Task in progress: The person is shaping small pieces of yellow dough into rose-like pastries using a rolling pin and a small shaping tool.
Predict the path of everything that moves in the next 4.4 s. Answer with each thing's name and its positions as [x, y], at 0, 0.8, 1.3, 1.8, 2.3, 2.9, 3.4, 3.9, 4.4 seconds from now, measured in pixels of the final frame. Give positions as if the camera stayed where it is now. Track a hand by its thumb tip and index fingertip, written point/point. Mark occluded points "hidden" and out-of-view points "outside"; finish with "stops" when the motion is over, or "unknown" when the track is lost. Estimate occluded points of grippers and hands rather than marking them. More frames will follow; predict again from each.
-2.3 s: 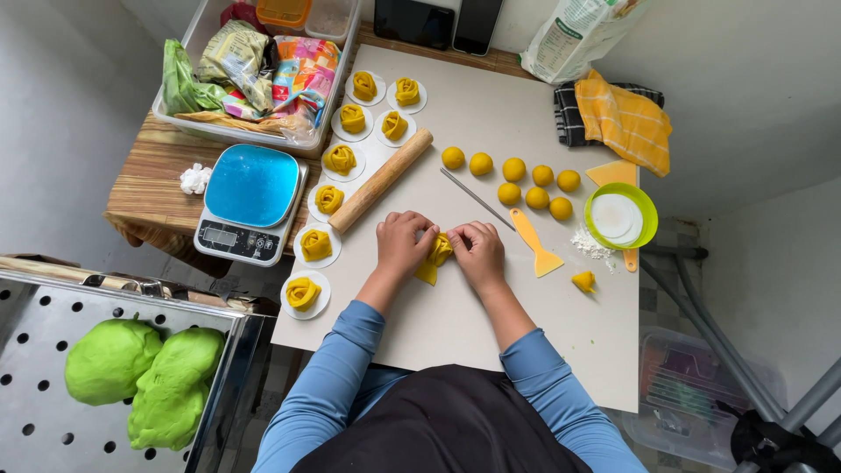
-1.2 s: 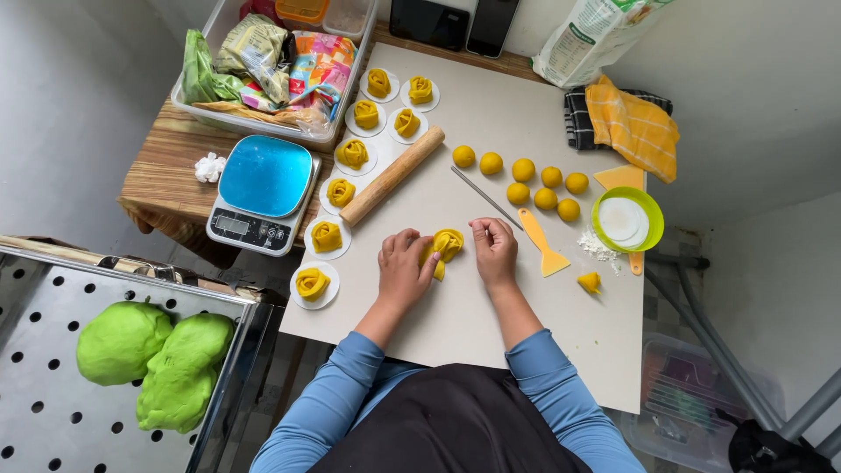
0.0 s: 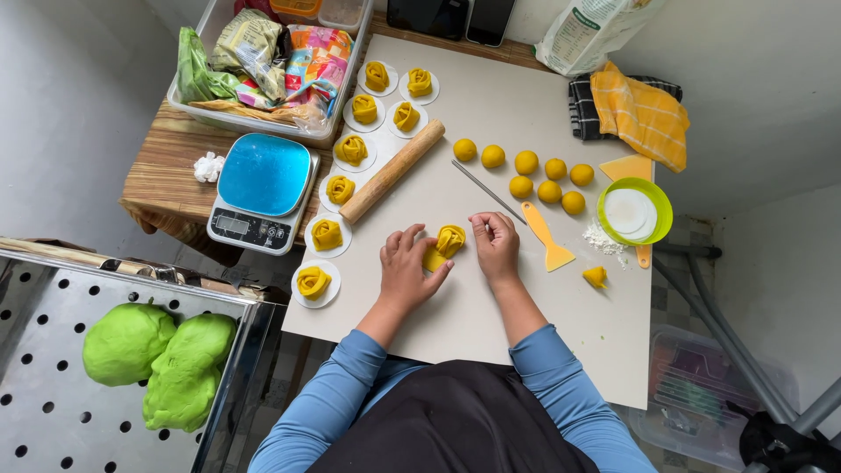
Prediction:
thin metal shaping stick: [489, 192] [489, 192] [489, 192] [487, 192] [494, 222] [450, 275] [458, 271] [453, 271] [450, 277]
left hand: [450, 264]/[434, 243] [448, 271]/[435, 246] [452, 285]/[434, 249] [438, 268]/[417, 236] [400, 251]/[395, 231] [409, 274]/[412, 226] [426, 268]/[433, 224] [422, 277]/[430, 232] [415, 289]/[423, 243]
right hand: [476, 216]/[470, 222] [478, 220]/[472, 226] [536, 245]/[548, 232] [506, 210]/[513, 211] [513, 238]/[520, 236] [473, 294]/[477, 287] [476, 284]/[476, 281] [475, 288]/[468, 280] [471, 292]/[464, 288]

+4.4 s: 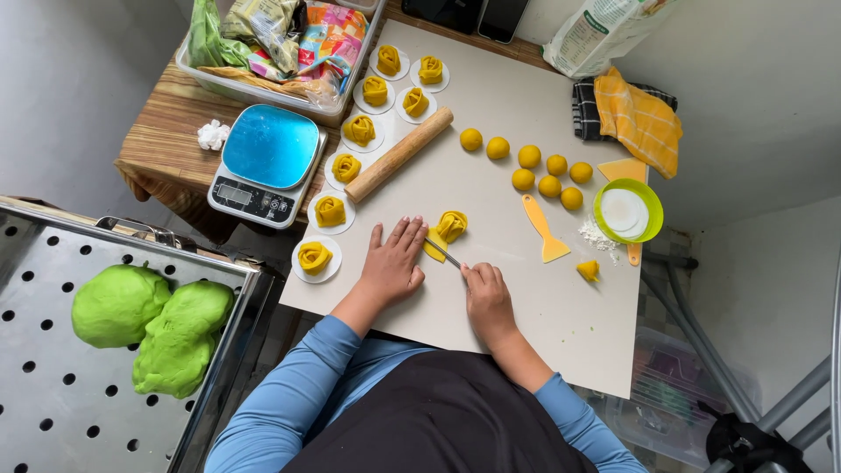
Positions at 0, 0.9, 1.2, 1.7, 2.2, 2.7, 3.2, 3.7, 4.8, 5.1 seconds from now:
thin metal shaping stick: [452, 260] [446, 263] [443, 265] [444, 264] [444, 271] [441, 252] [421, 253] [412, 251] [512, 232] [512, 232]
left hand: [415, 272]/[425, 227] [408, 284]/[416, 241] [411, 283]/[413, 246] [412, 288]/[415, 253] [422, 285]/[415, 244] [418, 246]/[440, 213] [400, 251]/[420, 217] [402, 261]/[409, 219] [411, 242]/[403, 216] [410, 242]/[407, 220]
right hand: [470, 276]/[464, 273] [462, 286]/[459, 269] [459, 288]/[458, 274] [464, 278]/[471, 259] [463, 283]/[466, 282] [450, 271]/[450, 270] [419, 283]/[427, 274] [408, 289]/[412, 273] [433, 272]/[435, 263] [432, 264]/[439, 264]

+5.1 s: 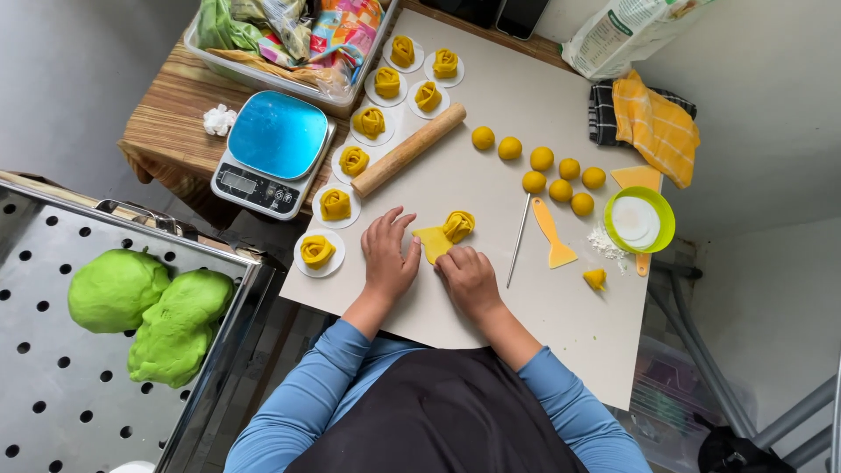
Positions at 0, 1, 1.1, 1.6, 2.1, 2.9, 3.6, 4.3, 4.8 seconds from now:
left hand: [415, 240]/[413, 217] [442, 249]/[438, 251] [440, 249]/[437, 251] [433, 251]/[430, 219] [439, 235]/[440, 199] [437, 235]/[440, 205] [435, 226]/[438, 208] [434, 226]/[434, 218] [428, 217]/[430, 215]
right hand: [436, 263]/[443, 264] [446, 252]/[454, 254] [445, 251]/[454, 249] [454, 248]/[454, 247] [458, 243]/[460, 243] [460, 242]/[464, 242] [451, 247]/[462, 242] [466, 239]/[468, 240] [469, 238]/[466, 240]

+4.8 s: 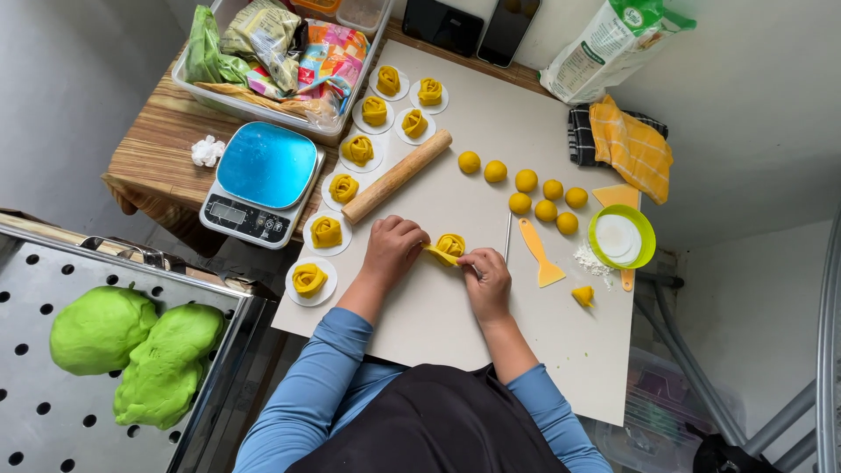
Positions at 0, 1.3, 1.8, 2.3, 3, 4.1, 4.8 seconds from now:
thin metal shaping stick: [507, 246] [507, 246] [507, 246] [507, 246] [507, 246] [504, 245] [453, 280]
left hand: [421, 242]/[423, 241] [427, 243]/[428, 241] [432, 238]/[434, 235] [433, 238]/[435, 235] [430, 244]/[437, 239] [423, 252]/[424, 243] [425, 272]/[418, 239]
right hand: [462, 262]/[459, 264] [461, 267]/[457, 265] [465, 264]/[460, 261] [465, 263]/[460, 260] [470, 275]/[460, 262] [494, 257]/[512, 255] [455, 296]/[451, 274]

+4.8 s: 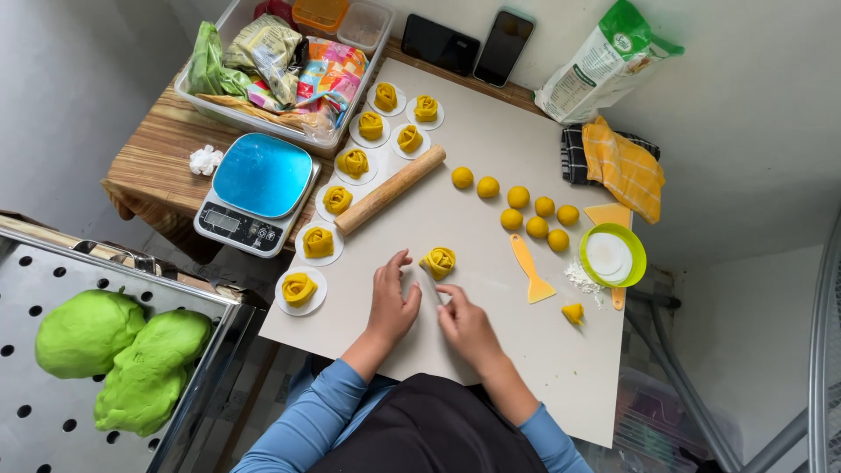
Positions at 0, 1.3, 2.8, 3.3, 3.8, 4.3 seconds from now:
thin metal shaping stick: [436, 294] [487, 321] [490, 274] [496, 273] [494, 271] [503, 270]
left hand: [413, 286]/[407, 252] [422, 291]/[424, 264] stops
right hand: [442, 310]/[438, 288] [493, 316]/[473, 306] [479, 274]/[470, 281] [488, 272]/[476, 278] [486, 270]/[475, 276] [523, 273]/[483, 272]

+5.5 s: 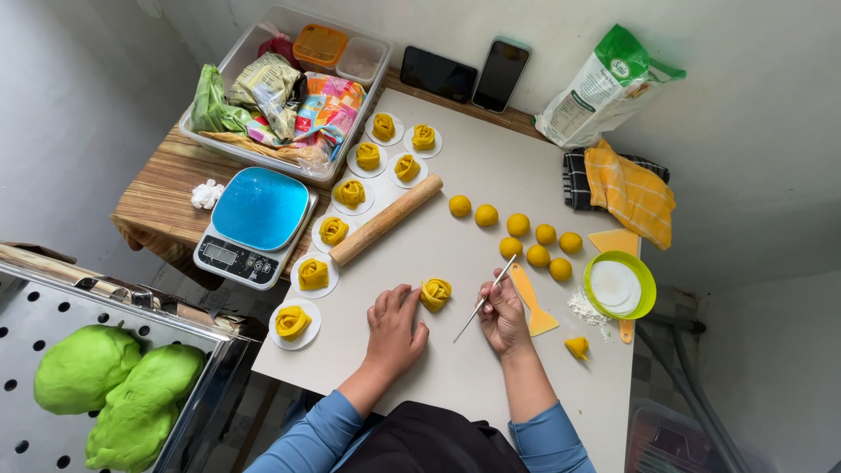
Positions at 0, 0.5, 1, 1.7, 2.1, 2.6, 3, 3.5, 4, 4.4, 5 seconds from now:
thin metal shaping stick: [485, 298] [492, 290] [500, 290] [501, 289] [502, 289] [503, 290] [499, 289] [504, 290] [502, 290] [476, 303] [483, 301]
right hand: [491, 286]/[496, 275] [500, 282]/[504, 284] [512, 281]/[514, 284] [510, 282]/[512, 285] [510, 283]/[512, 285] [512, 284]/[514, 286] [503, 283]/[507, 286] [513, 282]/[515, 286] [511, 282]/[514, 285] [477, 292]/[495, 293] [480, 293]/[492, 297]

